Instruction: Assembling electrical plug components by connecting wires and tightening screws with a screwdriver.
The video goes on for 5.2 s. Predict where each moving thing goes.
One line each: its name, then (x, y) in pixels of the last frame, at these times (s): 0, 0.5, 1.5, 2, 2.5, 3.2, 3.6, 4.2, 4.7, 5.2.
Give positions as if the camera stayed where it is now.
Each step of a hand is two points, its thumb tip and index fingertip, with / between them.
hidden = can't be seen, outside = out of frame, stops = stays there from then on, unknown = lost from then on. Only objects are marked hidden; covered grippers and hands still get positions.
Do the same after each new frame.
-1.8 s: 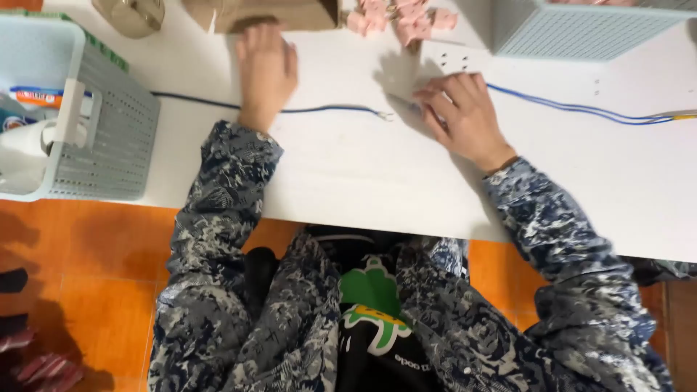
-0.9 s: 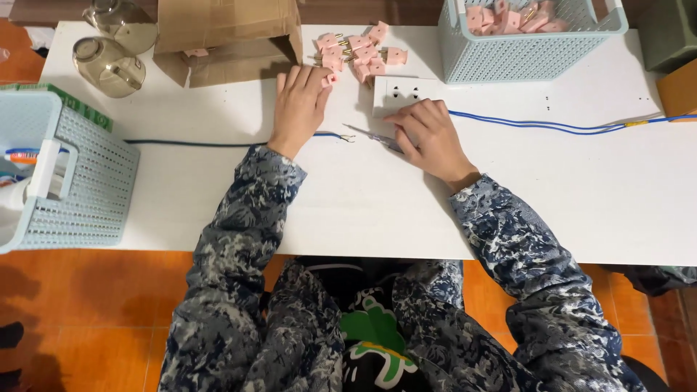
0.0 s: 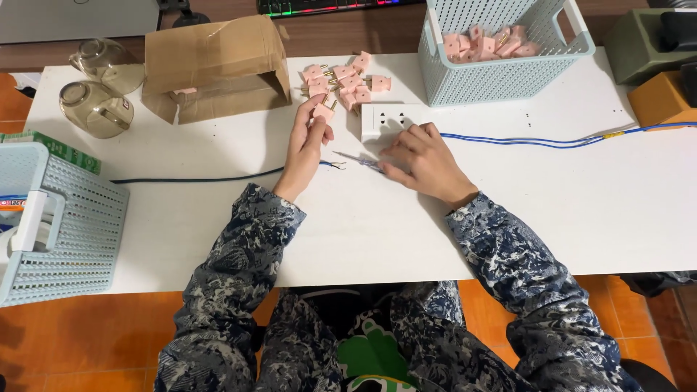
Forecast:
pink two-pin plug: (323, 111) (312, 107) (359, 138) (365, 138) (364, 144) (367, 150) (371, 159) (372, 167) stops
clear-handled screwdriver: (365, 162) (374, 161) (419, 113) (404, 133) (410, 140) (396, 152) (388, 152) (383, 151) (384, 153) (379, 158)
left hand: (316, 122)/(320, 98) (322, 115)/(321, 93) (370, 155)/(367, 134) (372, 161)/(372, 143) (375, 164)/(372, 147) (381, 170)/(368, 157) (381, 179)/(368, 166) (381, 185)/(368, 176) stops
right hand: (379, 163)/(385, 152) (377, 167)/(384, 158) (426, 113)/(435, 85) (411, 139)/(419, 108) (405, 143)/(415, 123) (401, 157)/(404, 136) (391, 158)/(386, 135) (374, 156)/(374, 136) (383, 152)/(372, 139) (383, 154)/(369, 143)

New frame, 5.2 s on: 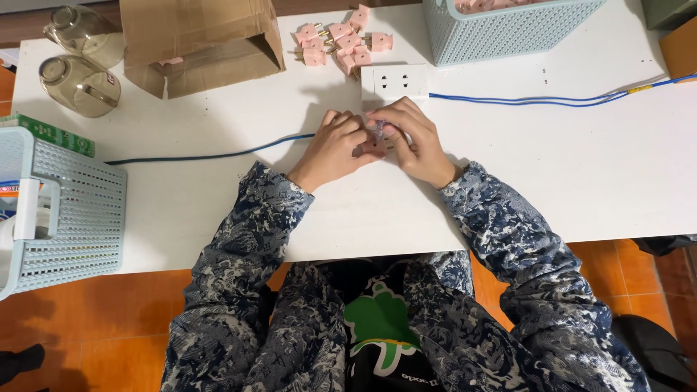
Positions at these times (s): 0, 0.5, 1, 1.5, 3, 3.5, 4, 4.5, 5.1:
pink two-pin plug: (372, 146) (371, 148) (370, 149) (371, 149) (374, 145) (376, 139) (375, 137) (330, 93) (331, 90)
clear-handled screwdriver: (379, 130) (377, 132) (378, 133) (375, 131) (380, 126) (405, 112) (425, 93) (406, 143) (398, 149)
left hand: (379, 158)/(368, 144) (378, 158)/(367, 145) (383, 158)/(368, 142) (382, 157)/(369, 143) (375, 152)/(365, 143) (374, 150)/(364, 144) (369, 135)/(378, 124) (316, 90)/(327, 74) (314, 89)/(327, 71)
right hand: (383, 125)/(368, 113) (380, 129)/(363, 120) (372, 136)/(365, 119) (375, 133)/(369, 118) (378, 130)/(370, 107) (403, 113)/(412, 84) (419, 102)/(431, 67) (393, 139)/(380, 136) (377, 145)/(368, 138)

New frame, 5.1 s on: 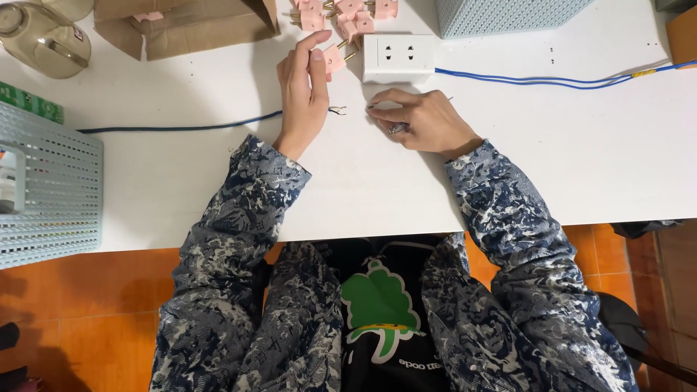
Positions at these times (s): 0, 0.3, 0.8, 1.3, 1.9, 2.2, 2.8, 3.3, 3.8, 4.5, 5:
pink two-pin plug: (333, 59) (336, 58) (342, 64) (358, 83) (378, 116) (375, 119) stops
clear-handled screwdriver: (401, 127) (382, 121) (433, 78) (437, 75) (404, 124) (404, 122) (413, 117) (421, 94) (419, 93) (417, 78) (413, 68)
pink plug cover: hidden hidden hidden hidden hidden (376, 116) (381, 106) (400, 89) (401, 92) stops
white socket box: (399, 56) (399, 56) (400, 54) (412, 43) stops
tiny metal screw: (370, 106) (354, 96) (354, 93) hidden hidden hidden hidden hidden hidden hidden hidden
left hand: (315, 57)/(329, 37) (318, 57)/(332, 39) (325, 60)/(339, 44) (345, 75)/(360, 63) (376, 113)/(378, 95) (375, 128)/(377, 95) (379, 116)/(375, 105) (384, 132)/(382, 99) (382, 131)/(381, 113) stops
right hand: (379, 122)/(369, 115) (377, 115)/(355, 100) (411, 73)/(416, 51) (408, 71)/(424, 30) (378, 130)/(379, 110) (379, 131)/(382, 113) (381, 114)/(384, 113) (404, 84)/(399, 81) (406, 92)/(406, 82) (405, 81)/(404, 62) (410, 73)/(410, 42)

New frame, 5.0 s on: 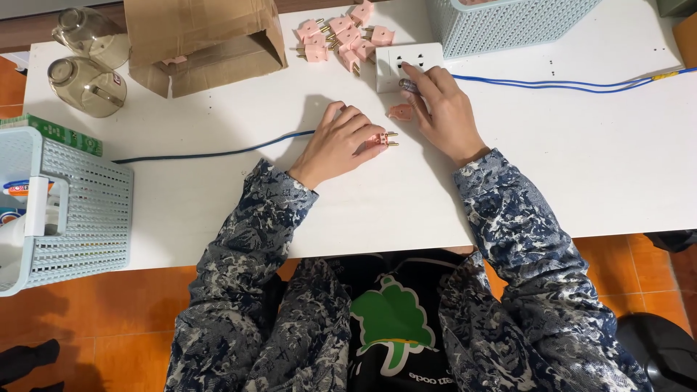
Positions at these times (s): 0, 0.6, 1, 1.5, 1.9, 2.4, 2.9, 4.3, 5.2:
clear-handled screwdriver: (411, 87) (422, 82) (426, 84) (425, 85) (424, 85) (422, 85) (420, 86) stops
right hand: (408, 92)/(406, 64) (412, 86)/(417, 55) (413, 84)/(419, 55) (413, 84)/(418, 56) (411, 86)/(417, 58) (409, 87)/(415, 59) (408, 88)/(413, 61) stops

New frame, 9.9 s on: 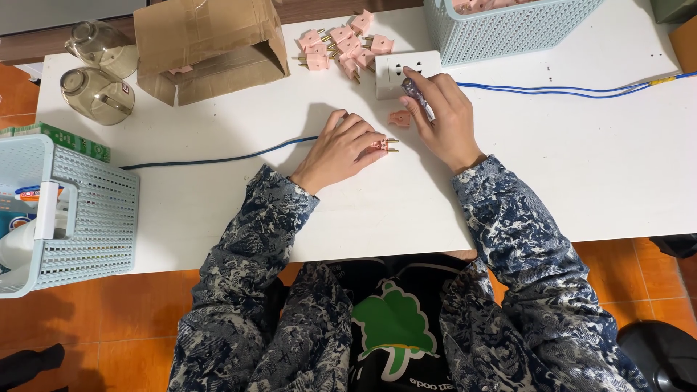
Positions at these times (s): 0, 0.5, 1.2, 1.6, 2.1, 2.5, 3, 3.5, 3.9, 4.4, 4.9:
clear-handled screwdriver: (416, 95) (416, 95) (409, 100) (398, 110) stops
right hand: (405, 96)/(407, 70) (405, 97)/(407, 71) (412, 100)/(409, 75) (396, 113)/(392, 92) stops

